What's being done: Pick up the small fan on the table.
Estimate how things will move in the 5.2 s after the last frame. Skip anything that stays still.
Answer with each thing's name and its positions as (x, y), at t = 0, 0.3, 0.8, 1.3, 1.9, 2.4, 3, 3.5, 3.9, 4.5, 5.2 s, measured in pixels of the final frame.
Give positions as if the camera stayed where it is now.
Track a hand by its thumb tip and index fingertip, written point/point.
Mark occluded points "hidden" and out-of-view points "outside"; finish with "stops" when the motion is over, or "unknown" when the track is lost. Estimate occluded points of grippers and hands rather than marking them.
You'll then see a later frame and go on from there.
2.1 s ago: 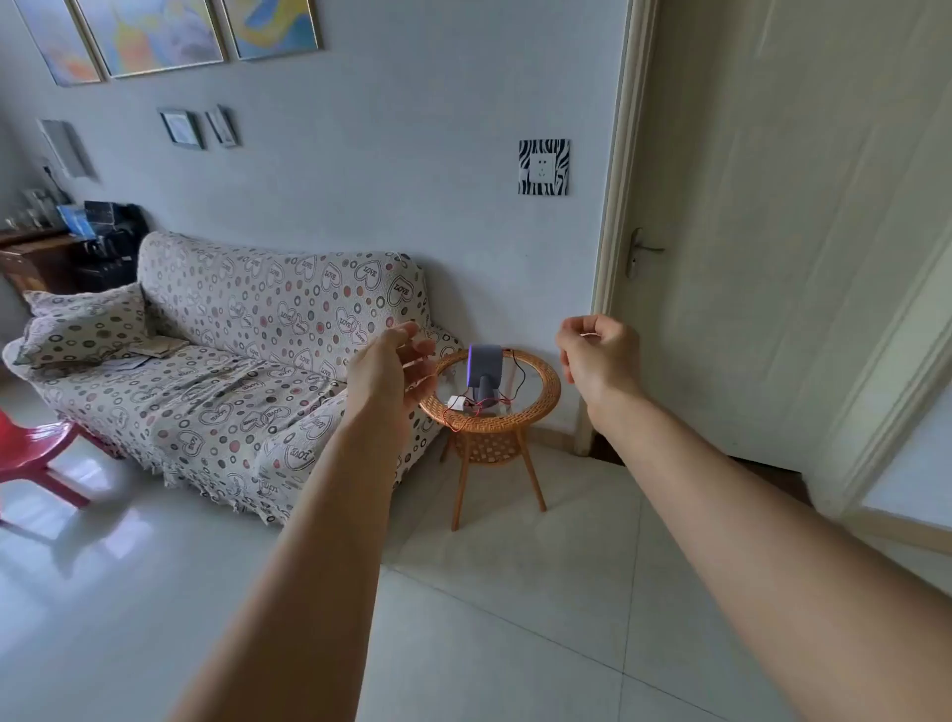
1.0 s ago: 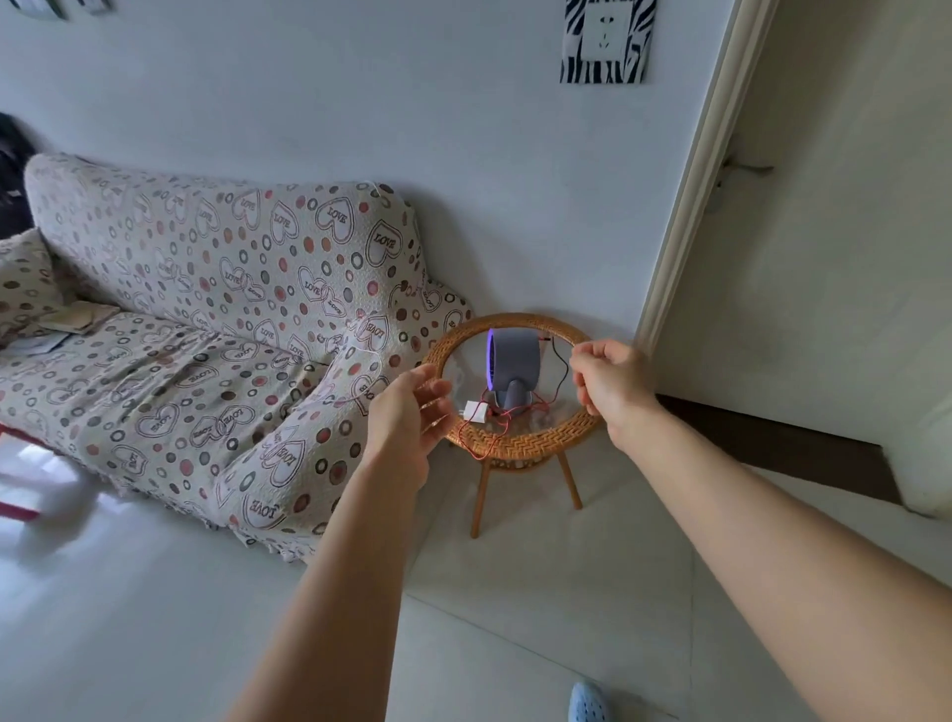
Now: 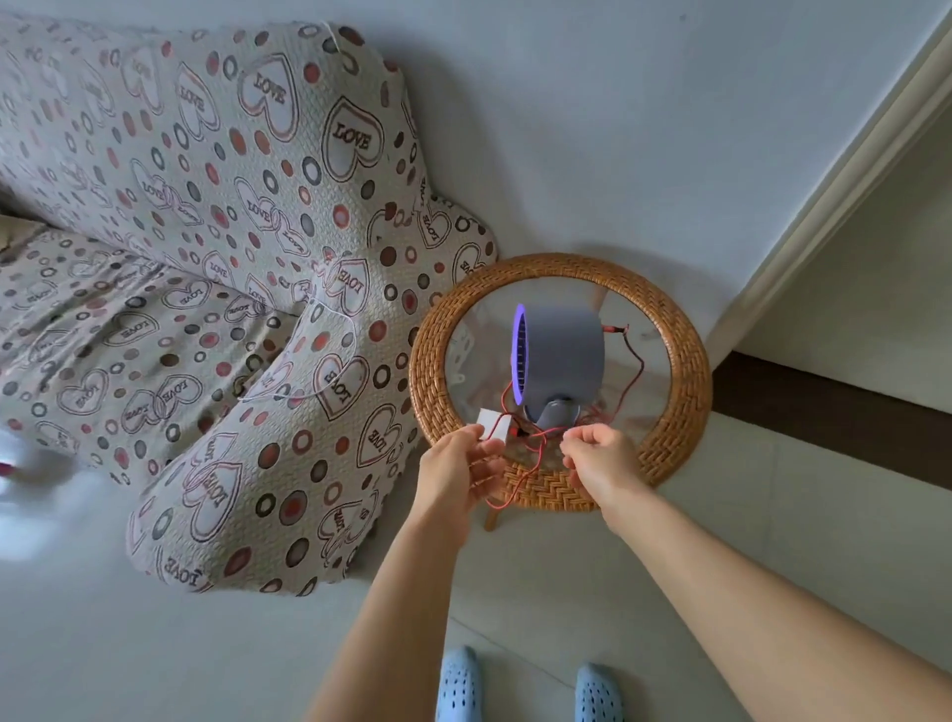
small gray fan with purple rim: (558, 357) (558, 357) (558, 357) (563, 357) (583, 348) (593, 343) (586, 331) (570, 274) (548, 172) outside outside
red power cord with white plug adapter: (495, 426) (495, 426) (495, 426) (504, 428) (531, 430) (546, 427) (554, 425) (543, 389) (526, 340) (450, 257) (196, 354)
left hand: (478, 433)/(488, 430) (486, 437)/(486, 424) (510, 451)/(489, 390) (502, 442)/(506, 404) (539, 456)/(538, 415) (548, 382)/(548, 403) (553, 386)/(551, 392) (536, 347)/(539, 353) (516, 284)/(519, 301) (428, 170)/(438, 203) (5, 204)/(144, 256)
right hand: (567, 441)/(562, 441) (550, 450)/(565, 444) (527, 417)/(584, 408) (542, 409)/(569, 412) (578, 403)/(591, 398) (598, 396)/(602, 395) (609, 383)/(608, 383) (598, 352)/(603, 328) (592, 288)/(589, 268) (544, 151)/(547, 113) (213, 85)/outside

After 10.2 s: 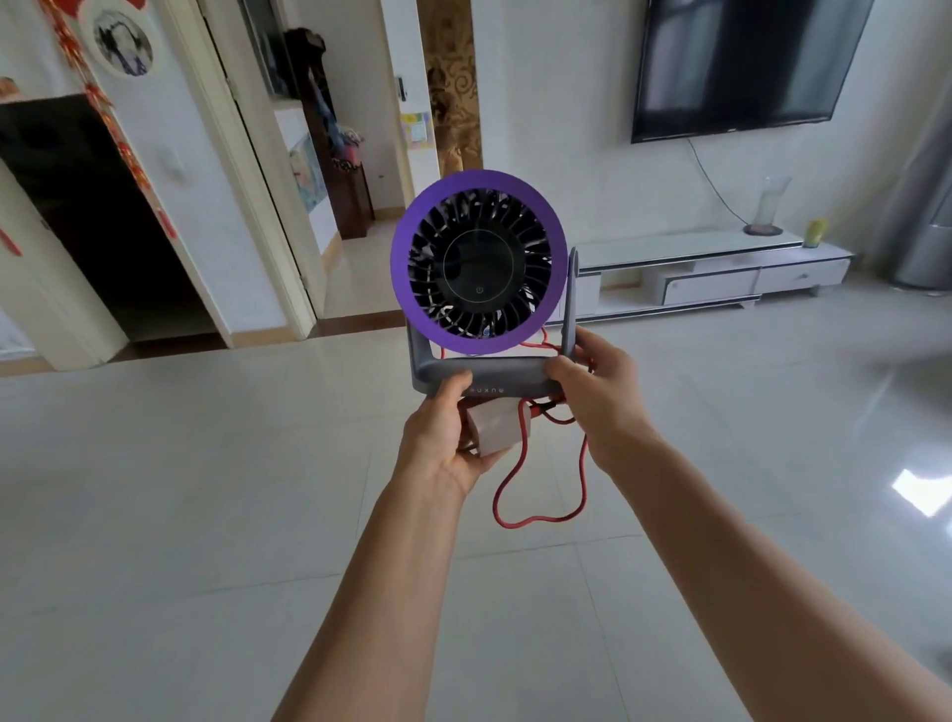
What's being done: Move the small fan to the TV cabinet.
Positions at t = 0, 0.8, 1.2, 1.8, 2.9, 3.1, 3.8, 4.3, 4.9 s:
small gray fan with purple rim: (480, 269) (530, 178) (516, 155) (530, 143) (533, 151) (536, 153) (548, 191) (547, 222) (540, 241)
red power cord with white plug adapter: (498, 426) (541, 258) (523, 217) (536, 191) (538, 185) (540, 185) (556, 216) (556, 242) (554, 260)
left hand: (475, 370)/(468, 391) (530, 227)/(524, 246) (515, 192)/(511, 208) (530, 172)/(526, 184) (533, 171)/(530, 180) (535, 172)/(533, 180) (551, 206)/(550, 212) (552, 232)/(551, 238) (548, 250)/(548, 256)
right hand: (545, 359)/(546, 334) (565, 223)/(562, 212) (543, 190)/(540, 181) (551, 169)/(549, 163) (550, 167)/(547, 161) (551, 170)/(549, 165) (563, 201)/(560, 193) (561, 229)/(558, 225) (555, 246)/(551, 241)

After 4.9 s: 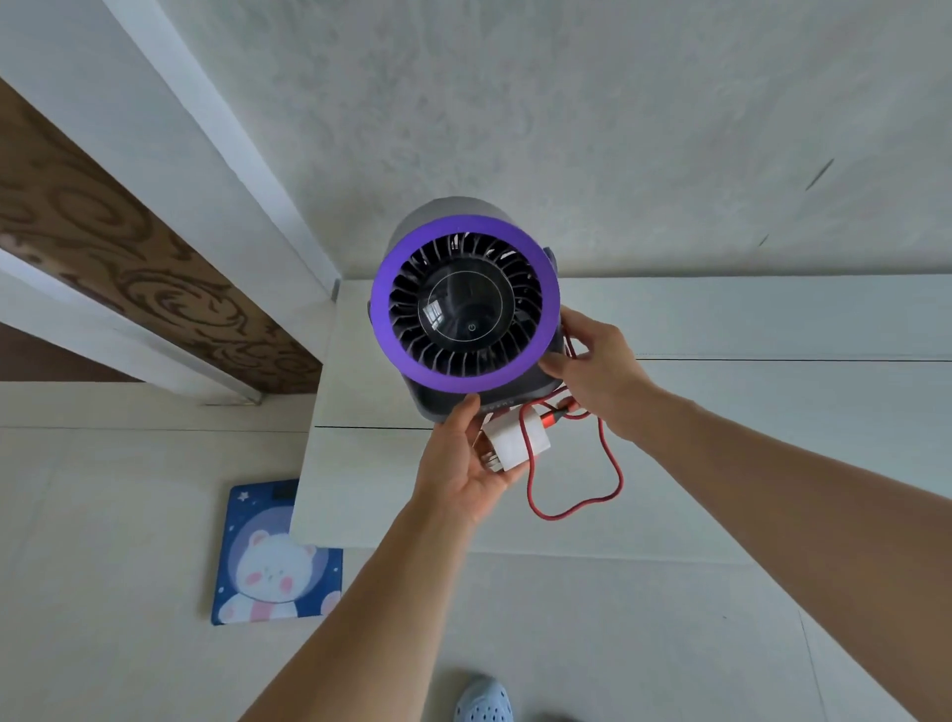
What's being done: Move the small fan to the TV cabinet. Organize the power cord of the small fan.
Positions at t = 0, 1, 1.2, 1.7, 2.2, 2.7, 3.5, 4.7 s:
small gray fan with purple rim: (464, 302) (487, 332) (492, 338) (502, 351) (510, 364) (520, 370) (524, 374) (520, 357)
red power cord with white plug adapter: (518, 438) (534, 448) (537, 453) (534, 470) (534, 470) (534, 470) (576, 481) (620, 488)
left hand: (490, 392)/(496, 397) (522, 412)/(524, 418) (521, 415)/(527, 418) (489, 445)/(440, 421) (483, 443)/(475, 409) (511, 455)/(483, 414) (532, 470)/(495, 431) (501, 457)/(480, 441)
right hand: (545, 356)/(528, 307) (569, 363)/(544, 343) (576, 366)/(551, 353) (583, 377)/(560, 373) (589, 401)/(580, 364) (634, 427)/(627, 370) (574, 457)/(573, 434) (555, 514)/(550, 459)

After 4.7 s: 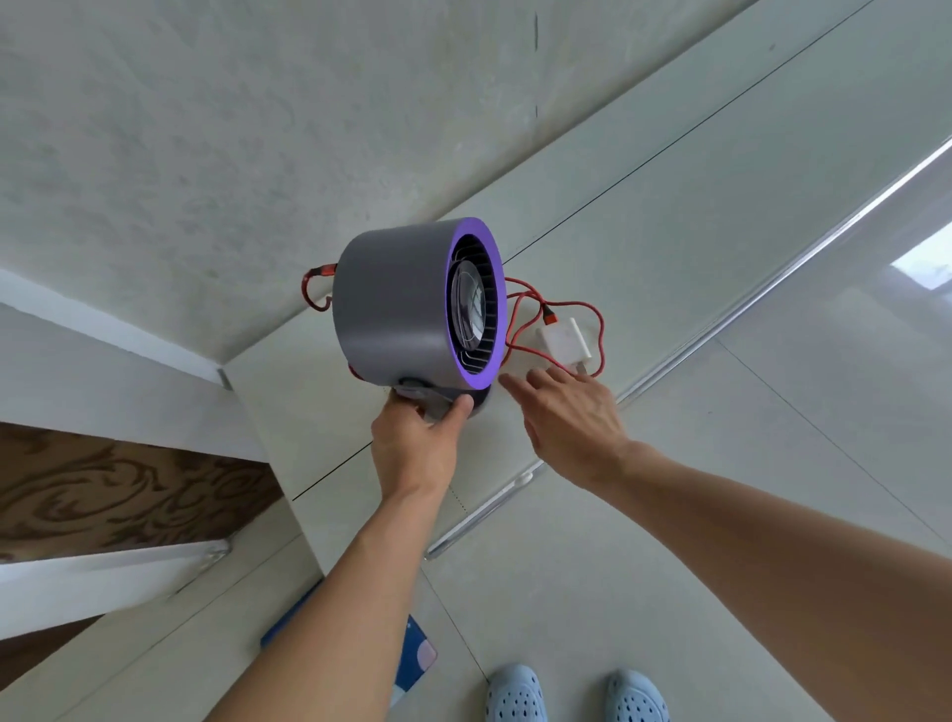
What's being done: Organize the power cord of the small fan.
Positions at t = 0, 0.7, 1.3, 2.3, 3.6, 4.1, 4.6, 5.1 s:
red power cord with white plug adapter: (562, 344) (559, 347) (559, 386) (562, 377) stops
left hand: (464, 396)/(439, 399) (455, 393)/(430, 396) (460, 393)/(438, 397) (422, 359)/(352, 318) (465, 365)/(368, 304) (461, 363)/(369, 307) (461, 366)/(371, 309) (465, 367)/(364, 303)
right hand: (534, 406)/(502, 371) (547, 383)/(515, 356) (530, 436)/(495, 415) (441, 412)/(439, 407) (449, 422)/(446, 425) stops

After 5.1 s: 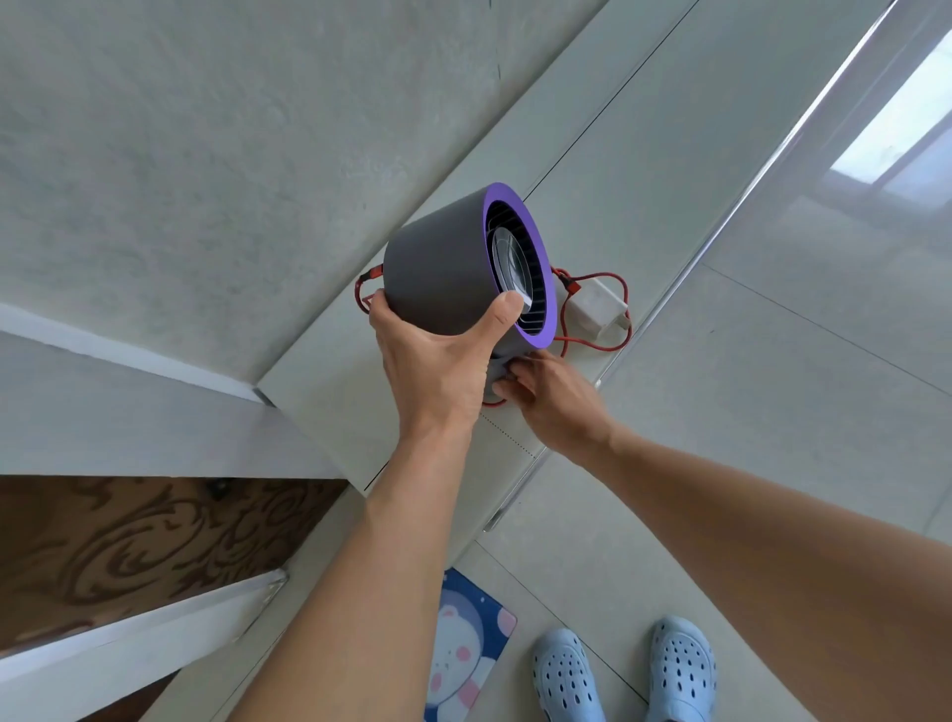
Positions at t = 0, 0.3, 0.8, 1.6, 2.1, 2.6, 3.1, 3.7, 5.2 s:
red power cord with white plug adapter: (595, 308) (595, 308) (587, 304) (511, 144) (423, 109) (384, 127) (325, 155) (292, 217) (826, 95)
left hand: (529, 297)/(405, 273) (456, 304)/(384, 295) (490, 270)/(475, 222) (368, 185)/(351, 155) (349, 219)/(333, 207) (332, 249)/(311, 267) (293, 241)/(324, 220) (332, 369)/(332, 372) (700, 318)/(711, 298)
right hand: (498, 378)/(499, 381) (611, 328)/(610, 326) (589, 316)/(610, 282) (519, 123)/(533, 123) (424, 70)/(420, 91) (364, 76)/(367, 112) (318, 116)/(331, 154) (274, 186)/(294, 164) (828, 66)/(837, 59)

